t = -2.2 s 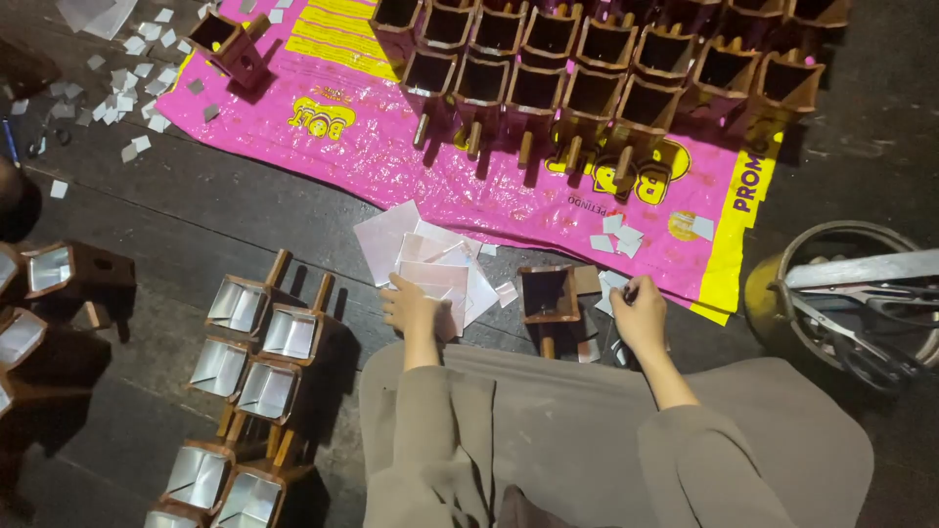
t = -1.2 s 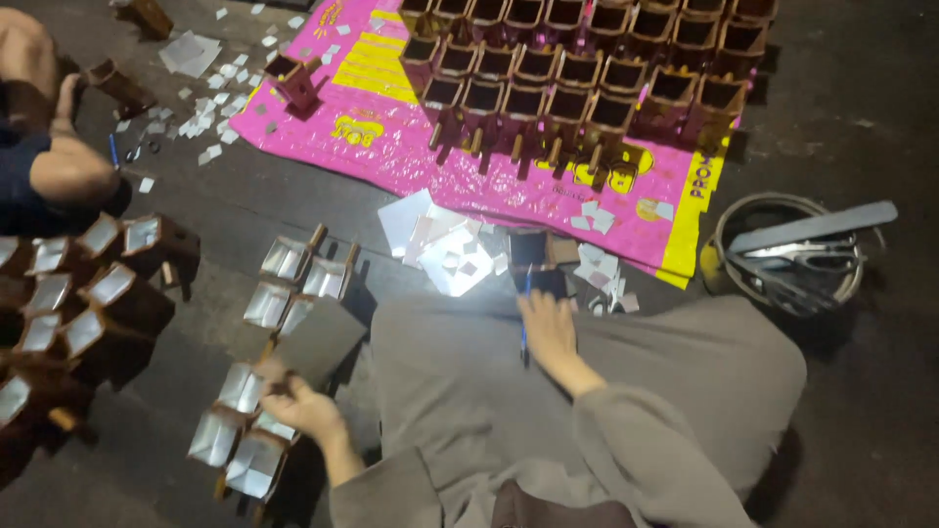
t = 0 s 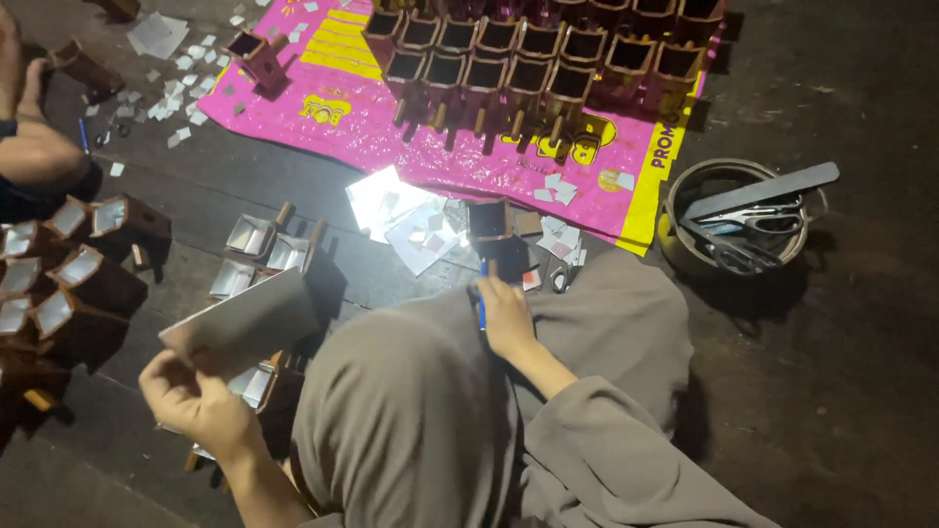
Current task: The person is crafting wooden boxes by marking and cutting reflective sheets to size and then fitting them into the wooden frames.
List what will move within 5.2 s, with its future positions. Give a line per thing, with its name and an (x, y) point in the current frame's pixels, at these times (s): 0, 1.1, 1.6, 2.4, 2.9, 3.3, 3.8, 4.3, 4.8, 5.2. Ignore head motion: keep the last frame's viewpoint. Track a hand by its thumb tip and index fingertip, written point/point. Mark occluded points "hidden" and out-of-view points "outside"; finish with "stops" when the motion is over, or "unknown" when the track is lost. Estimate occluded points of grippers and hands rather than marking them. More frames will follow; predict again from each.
square reflective sheet: (245, 326) (503, 231) (503, 231) (502, 219) (500, 219) (499, 222) (498, 223) (499, 230) stops
blue pencil: (483, 295) (548, 193) (554, 207) (565, 185) (548, 193) (544, 194) (548, 195) (535, 181) (513, 195) (512, 195)
left hand: (200, 361)/(179, 354) (472, 220)/(466, 211) (473, 206)/(468, 213) (470, 208)/(471, 201) (469, 207)/(471, 200) (469, 209)/(470, 203) (468, 210)/(469, 204) (471, 216)/(470, 210) stops
right hand: (483, 302)/(477, 284) (528, 188)/(536, 186) (532, 206)/(544, 200) (549, 169)/(549, 170) (523, 183)/(523, 179) (521, 183)/(521, 182) (523, 186)/(522, 185) (504, 178)/(503, 178) (488, 191)/(489, 189) (490, 192)/(490, 191)

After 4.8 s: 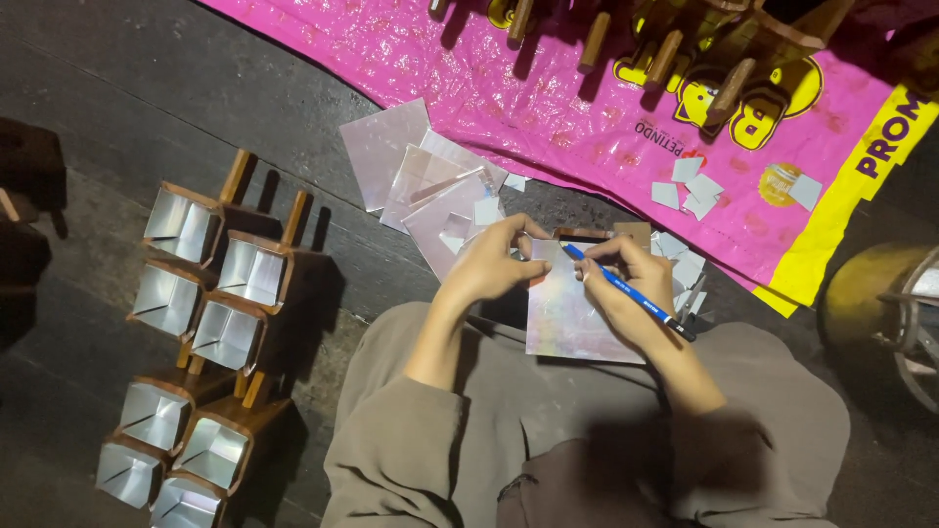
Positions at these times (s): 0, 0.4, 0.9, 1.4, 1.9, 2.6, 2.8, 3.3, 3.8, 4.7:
square reflective sheet: (581, 302) (583, 301) (585, 300) (584, 299) (612, 221) (703, 218) (623, 290) (585, 304) stops
blue pencil: (627, 289) (625, 287) (646, 301) (656, 307) (747, 271) (859, 282) (747, 265) (683, 266) (702, 277) (688, 308)
wooden box with peg handle: (584, 235) (584, 235) (584, 235) (584, 235) (584, 235) (584, 293) (596, 292) stops
left hand: (543, 269)/(542, 243) (543, 269)/(543, 244) (545, 270)/(544, 245) (543, 267)/(541, 242) (549, 224)/(532, 197) (548, 266)/(539, 232) (544, 240)/(536, 240) (540, 269)/(532, 244) stops
right hand: (583, 262)/(586, 258) (586, 265)/(586, 263) (611, 274)/(611, 274) (613, 281)/(614, 282) (692, 247)/(702, 229) (804, 224)/(801, 223) (695, 243)/(693, 237) (636, 248)/(636, 246) (681, 232)/(667, 215) (639, 266)/(640, 263)

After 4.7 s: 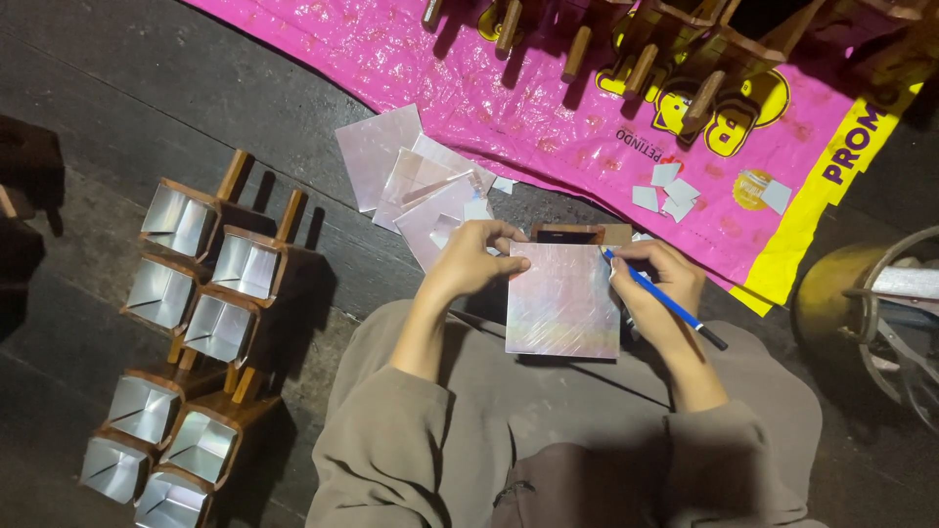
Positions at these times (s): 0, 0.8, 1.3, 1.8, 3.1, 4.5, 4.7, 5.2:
square reflective sheet: (562, 301) (563, 298) (560, 298) (560, 298) (577, 225) (610, 243) (589, 295) (566, 305)
blue pencil: (662, 298) (696, 280) (605, 289) (597, 286) (694, 262) (745, 253) (696, 257) (659, 264)
wooden box with peg handle: (566, 236) (566, 236) (566, 236) (566, 236) (566, 236) (547, 277) (559, 245) (559, 245)
left hand: (521, 264)/(516, 242) (521, 263)/(515, 241) (522, 266)/(518, 243) (521, 265)/(519, 242) (518, 220)/(508, 197) (537, 276)/(516, 288) (518, 226)/(514, 255) (526, 273)/(523, 249)
right hand: (616, 259)/(617, 255) (636, 242)/(636, 243) (573, 270)/(571, 262) (571, 269)/(564, 264) (658, 228)/(647, 230) (695, 220)/(694, 225) (648, 243)/(644, 241) (618, 255)/(613, 257)

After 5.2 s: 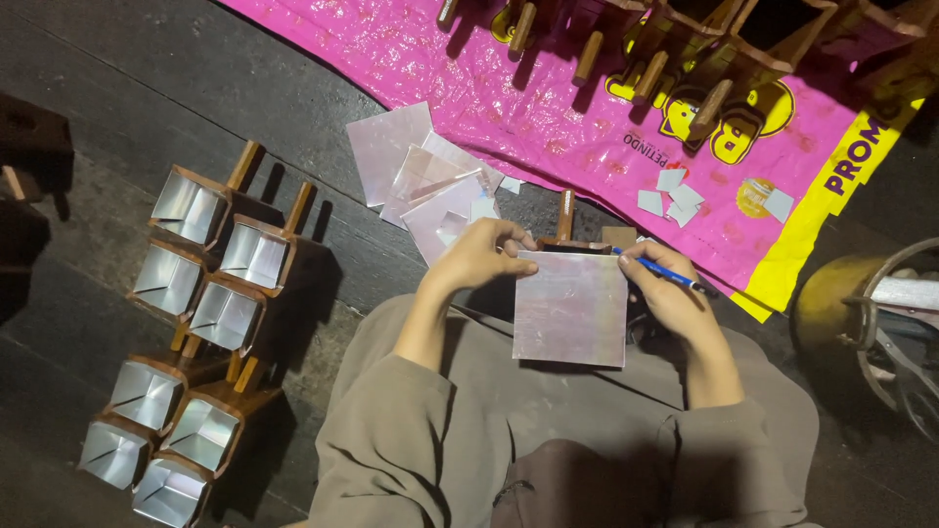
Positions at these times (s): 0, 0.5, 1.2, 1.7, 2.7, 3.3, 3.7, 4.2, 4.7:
square reflective sheet: (571, 308) (567, 310) (566, 312) (566, 312) (565, 315) (564, 312) (563, 312) (566, 312) (585, 231)
blue pencil: (663, 271) (669, 280) (670, 310) (669, 311) (634, 301) (602, 298) (602, 294) (643, 286) (717, 279)
left hand: (532, 274)/(530, 252) (530, 272)/(523, 252) (529, 273)/(523, 254) (529, 274)/(525, 255) (531, 275)/(524, 258) (531, 273)/(525, 256) (532, 272)/(525, 256) (530, 272)/(525, 255) (531, 218)/(515, 200)
right hand: (623, 261)/(618, 262) (625, 272)/(635, 269) (622, 273)/(625, 264) (617, 278)/(619, 273) (594, 275)/(600, 259) (572, 280)/(570, 274) (572, 277)/(568, 278) (609, 252)/(599, 253) (656, 262)/(659, 240)

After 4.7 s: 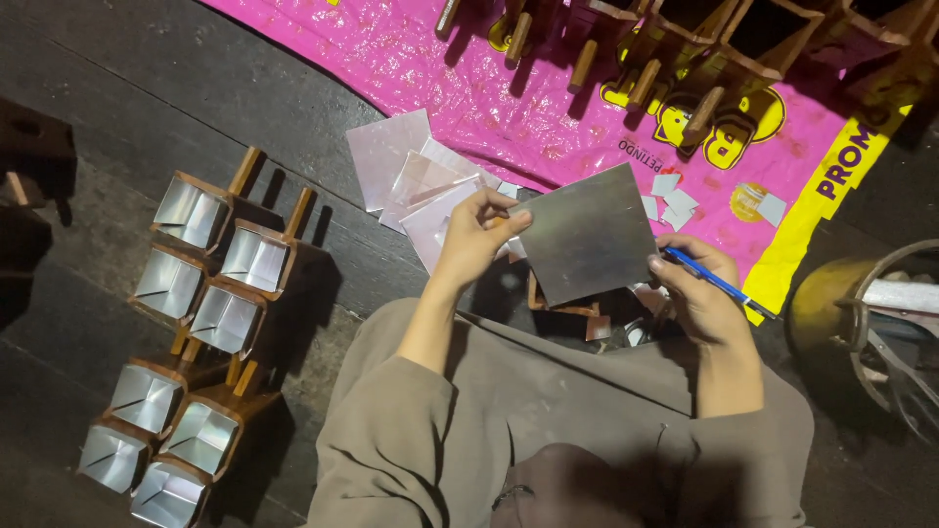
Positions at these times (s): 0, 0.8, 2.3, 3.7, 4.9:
square reflective sheet: (585, 235) (721, 194) (564, 309) stops
blue pencil: (716, 282) (806, 292) (689, 288) (657, 308) (599, 304)
wooden box with peg handle: (562, 295) (562, 270) (572, 250) stops
left hand: (532, 221)/(516, 204) (530, 262)/(525, 249) (530, 281)/(524, 253) stops
right hand: (655, 265)/(659, 243) (779, 239)/(784, 230) (675, 246)/(655, 259) (611, 273)/(612, 271) (570, 284)/(566, 276)

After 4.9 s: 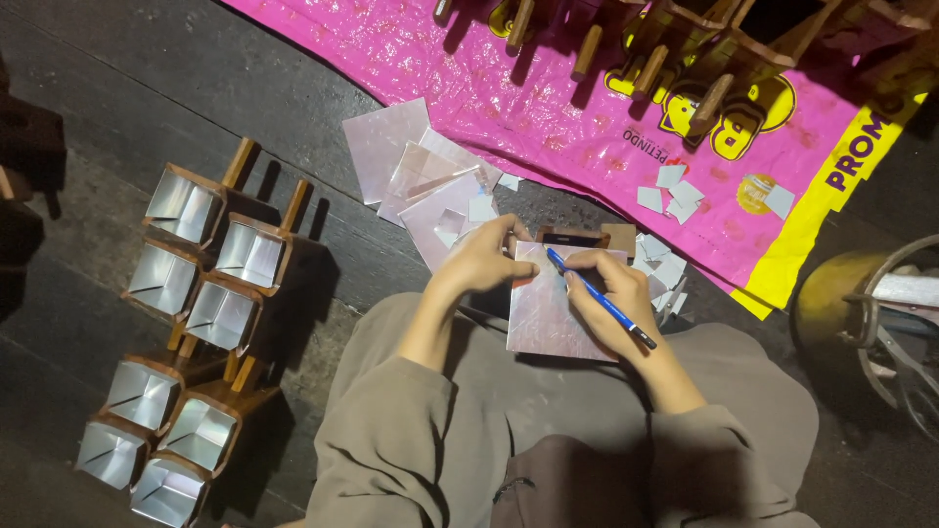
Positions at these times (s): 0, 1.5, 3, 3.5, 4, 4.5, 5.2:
square reflective sheet: (565, 301) (446, 525) (434, 427) (542, 236) (509, 186) (573, 189) (589, 195)
blue pencil: (600, 298) (729, 498) (695, 442) (709, 319) (774, 277) stops
black-handled scissors: hidden (645, 339) (645, 339) (645, 339) (645, 339) (684, 321) (665, 316)
left hand: (528, 271)/(524, 247) (386, 502)/(382, 464) (364, 386)/(385, 346) (510, 230)/(493, 219) (485, 226)/(494, 212) (562, 233)/(563, 223) (583, 251)/(582, 221)
right hand: (571, 277)/(567, 268) (709, 446)/(709, 432) (669, 410)/(690, 391) (699, 333)/(714, 293) (690, 337)/(708, 329) (689, 324)/(712, 310) (666, 318)/(692, 278)

